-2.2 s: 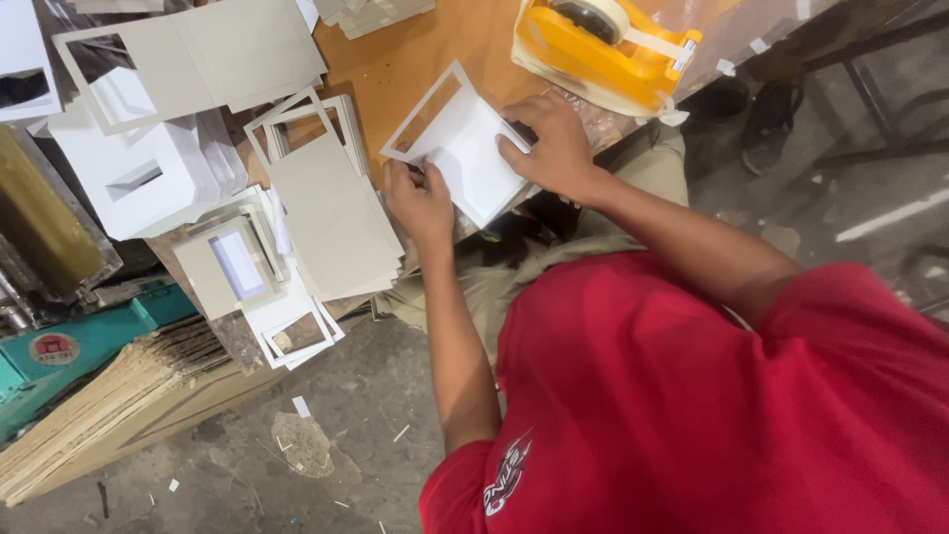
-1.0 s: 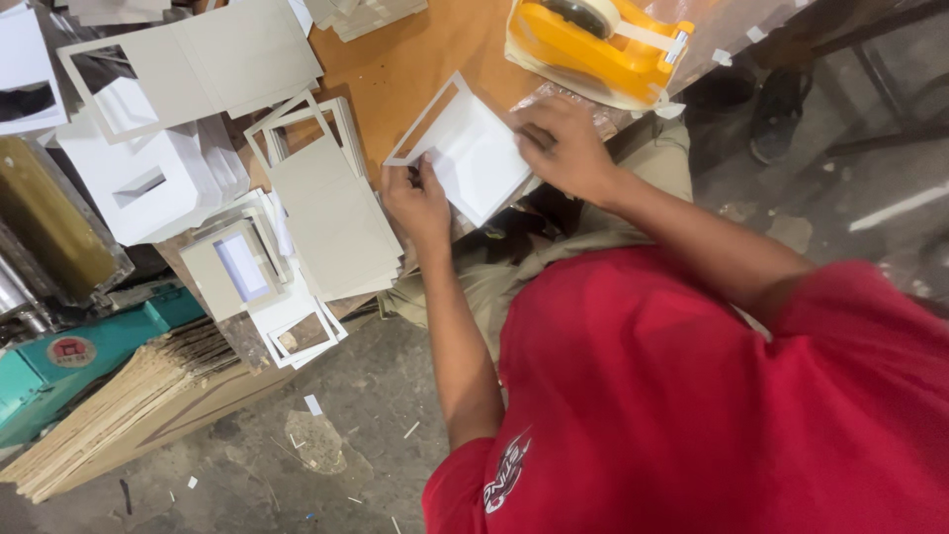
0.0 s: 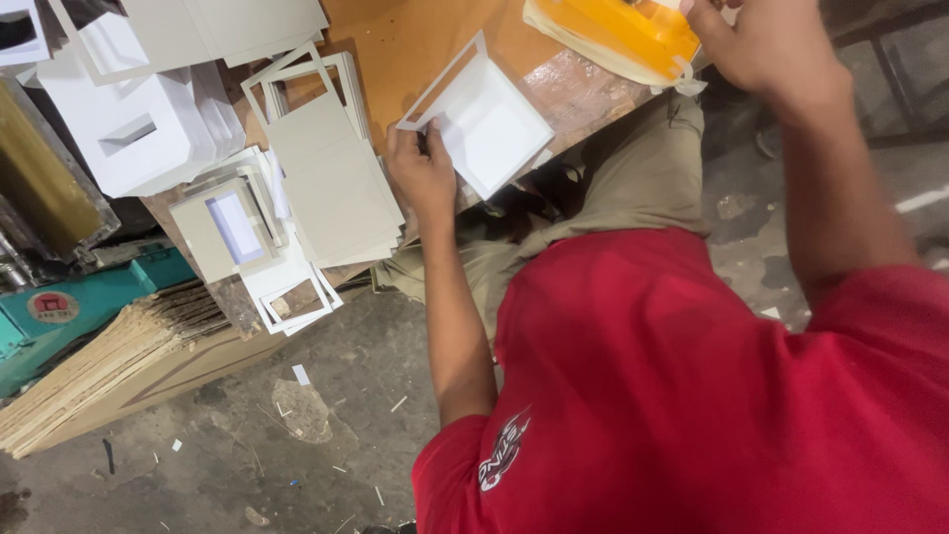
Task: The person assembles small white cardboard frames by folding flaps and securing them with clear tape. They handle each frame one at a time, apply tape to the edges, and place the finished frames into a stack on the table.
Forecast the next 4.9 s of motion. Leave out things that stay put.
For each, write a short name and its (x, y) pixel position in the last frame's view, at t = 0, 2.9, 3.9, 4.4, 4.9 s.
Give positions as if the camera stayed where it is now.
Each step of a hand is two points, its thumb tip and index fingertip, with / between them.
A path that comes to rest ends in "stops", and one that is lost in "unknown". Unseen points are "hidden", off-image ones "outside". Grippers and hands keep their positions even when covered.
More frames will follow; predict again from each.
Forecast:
right hand: (697, 9)/(706, 4) (720, 40)/(726, 38) (731, 44)/(732, 44) (745, 43)/(736, 41) (735, 42)/(728, 40)

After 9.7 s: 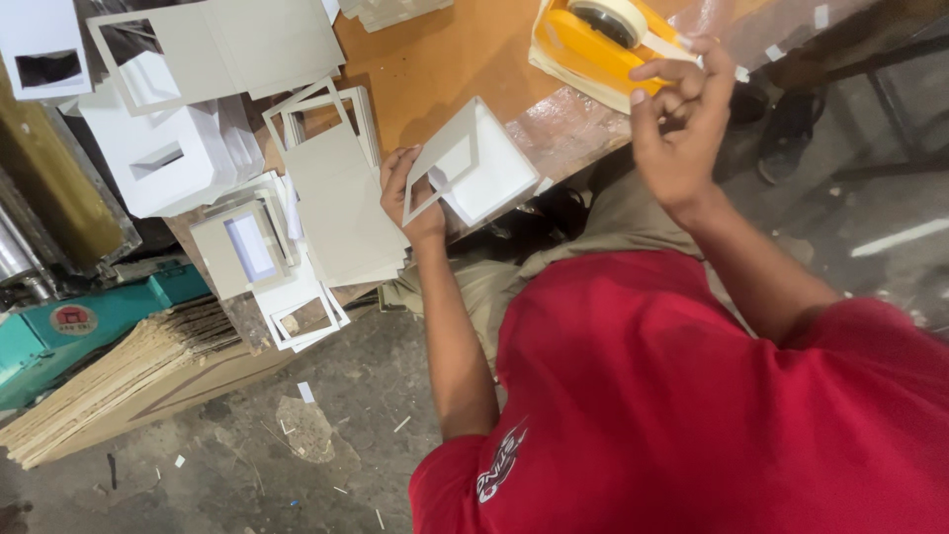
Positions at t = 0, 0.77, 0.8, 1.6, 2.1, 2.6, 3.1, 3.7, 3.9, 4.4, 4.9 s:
white cardboard box frame with window flap: (472, 163) (477, 166) (477, 166) (474, 170) (474, 173) (473, 171) (465, 184) (464, 178) stops
small piece of tape: hidden hidden hidden hidden (573, 160) (570, 164) (558, 155) (546, 183) (545, 187) (548, 186) (552, 174)
right hand: (642, 97)/(692, 50) (646, 85)/(690, 37) (642, 87)/(684, 40) (592, 134)/(613, 84) (586, 143)/(608, 87) (581, 146)/(603, 91) (563, 164)/(582, 103) (556, 186)/(543, 129) (558, 191)/(548, 136) (560, 185)/(550, 137) (561, 169)/(564, 122)

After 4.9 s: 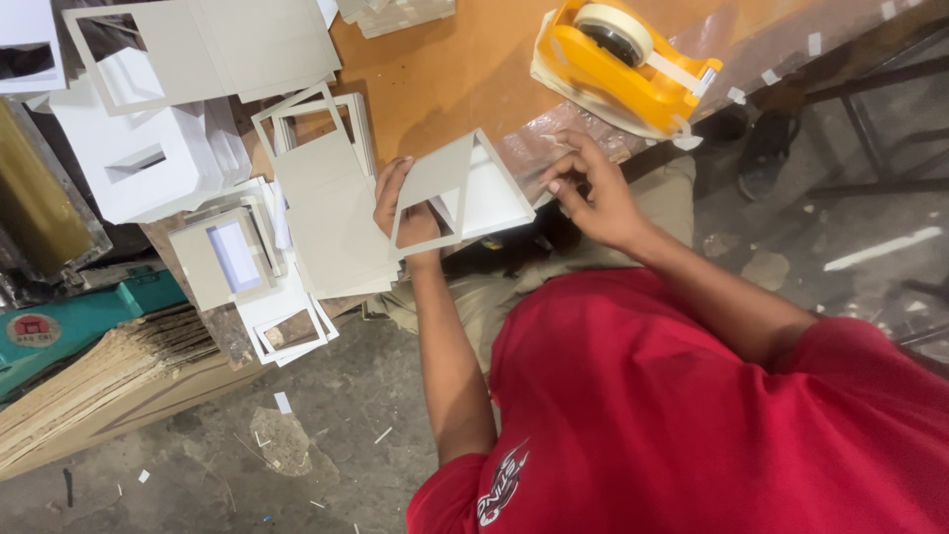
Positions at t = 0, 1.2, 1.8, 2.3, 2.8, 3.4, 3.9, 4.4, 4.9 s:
white cardboard box frame with window flap: (461, 191) (462, 200) (469, 218) (460, 222) stops
small piece of tape: (546, 190) (535, 198) (550, 177) (521, 166) (511, 170) (502, 170) (501, 171) (498, 170) (487, 178)
left hand: (416, 182)/(411, 161) (421, 181)/(415, 163) (421, 184)/(418, 171) (420, 188)/(417, 177) (410, 187)/(412, 177) stops
right hand: (554, 186)/(557, 139) (549, 202)/(573, 119) (558, 177)/(610, 84) (525, 166)/(536, 101) (516, 168)/(505, 112) (508, 171)/(503, 164) (509, 170)/(496, 136) (507, 167)/(492, 124) (490, 179)/(490, 121)

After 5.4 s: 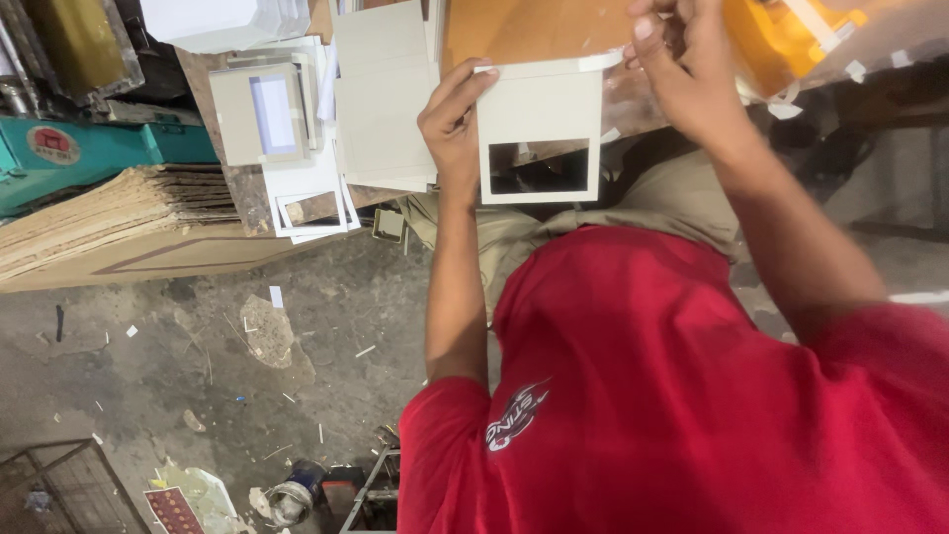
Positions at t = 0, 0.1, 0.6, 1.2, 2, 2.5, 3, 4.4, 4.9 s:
white cardboard box frame with window flap: (540, 129) (544, 130) (564, 143) (560, 139) (561, 78) (593, 60) (561, 97) (554, 74) (565, 87)
small piece of tape: (598, 61) (601, 62) (603, 71) (598, 69) (638, 49) (654, 33) hidden hidden hidden
small piece of tape: hidden hidden (647, 15) (633, 39) (693, 15) hidden hidden hidden hidden
left hand: (491, 93)/(492, 71) (493, 96)/(494, 74) (515, 116)/(511, 98) (513, 114)/(505, 95) (501, 118)/(491, 98) (642, 182)/(643, 165) (533, 73)/(540, 54) (553, 135)/(584, 138) (535, 146)/(530, 129)
right hand: (637, 26)/(650, 4) (641, 28)/outside (624, 60)/(643, 16) (618, 69)/(630, 46) (628, 68)/(703, 17) (651, 46)/outside (602, 70)/(649, 20) (610, 47)/outside (595, 41)/(602, 46)

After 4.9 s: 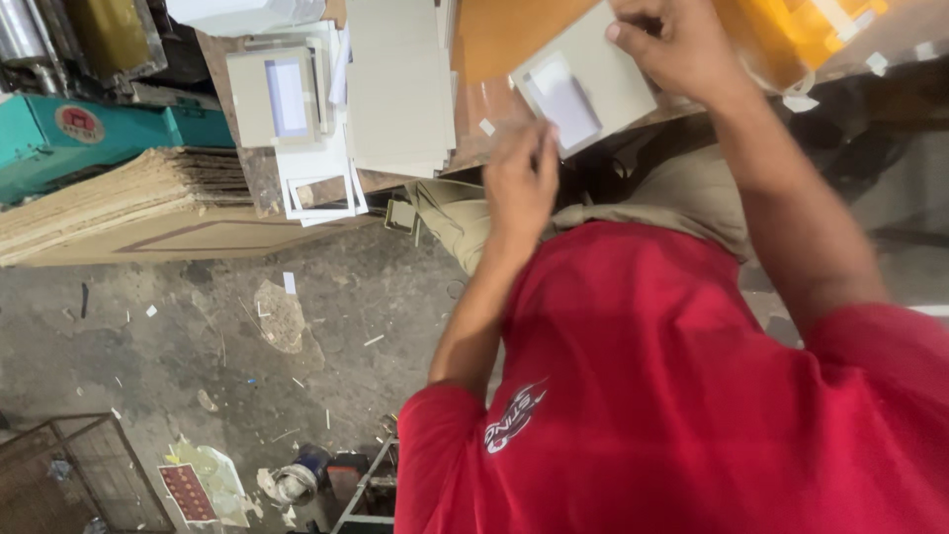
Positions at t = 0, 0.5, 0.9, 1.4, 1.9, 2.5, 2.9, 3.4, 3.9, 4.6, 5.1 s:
white cardboard box frame with window flap: (584, 80) (569, 58) (548, 55) (550, 59) (553, 60) (552, 49) (557, 54) (564, 61) stops
left hand: (551, 138)/(547, 121) (548, 99)/(511, 58) (594, 94)/(581, 69) (594, 88)/(580, 75) (594, 89)/(582, 77) (584, 79)/(590, 70) (595, 90)/(589, 72) (583, 106)/(543, 24) (578, 103)/(545, 34) stops

